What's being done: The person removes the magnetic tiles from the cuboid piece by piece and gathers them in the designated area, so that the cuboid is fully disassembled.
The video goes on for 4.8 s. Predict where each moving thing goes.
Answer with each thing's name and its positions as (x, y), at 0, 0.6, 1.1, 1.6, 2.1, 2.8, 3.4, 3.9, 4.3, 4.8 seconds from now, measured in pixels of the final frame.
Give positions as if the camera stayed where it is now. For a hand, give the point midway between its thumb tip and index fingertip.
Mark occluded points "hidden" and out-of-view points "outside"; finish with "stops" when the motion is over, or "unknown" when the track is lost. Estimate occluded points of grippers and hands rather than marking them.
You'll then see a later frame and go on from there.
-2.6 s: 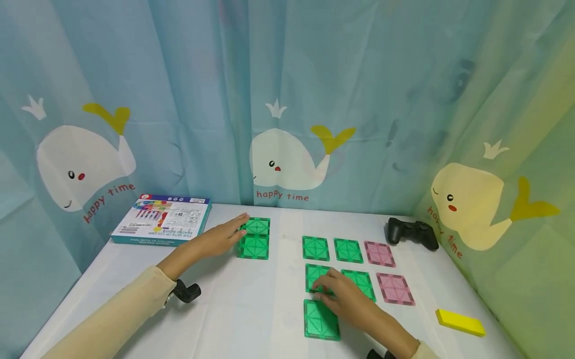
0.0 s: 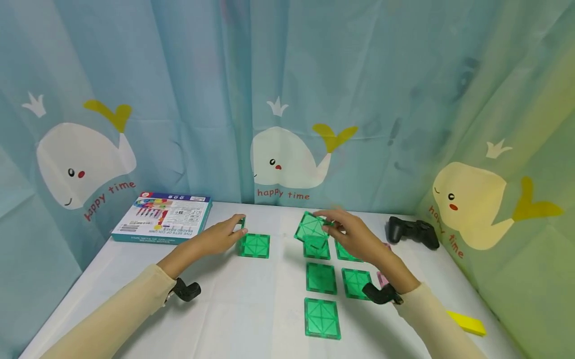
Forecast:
green square magnetic tile: (312, 229) (373, 295) (368, 322) (365, 325) stops
green square magnetic tile: (255, 245) (255, 245) (255, 245) (255, 245) (255, 245) (255, 245) (256, 246) (256, 244) (258, 241) (289, 241)
right hand: (329, 223) (390, 283) (378, 308) (370, 311) (336, 278) (276, 242) (270, 245) (271, 237) (273, 233) (304, 233)

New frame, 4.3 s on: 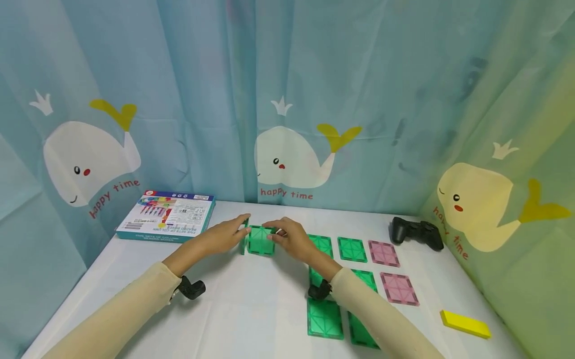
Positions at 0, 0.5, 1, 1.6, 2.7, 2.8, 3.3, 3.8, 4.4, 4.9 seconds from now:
green square magnetic tile: (261, 240) (293, 241) (359, 268) (414, 336) (416, 341) stops
green square magnetic tile: (244, 236) (245, 237) (245, 236) (244, 237) (245, 236) (245, 236) (244, 236) (244, 235) (245, 236) (266, 242)
left hand: (261, 222) (261, 221) (260, 221) (260, 221) (261, 221) (260, 221) (260, 222) (258, 221) (251, 223) (248, 257)
right hand: (276, 233) (308, 232) (376, 259) (427, 320) (341, 268) (322, 260) (269, 239) (253, 236) (258, 239) (279, 243)

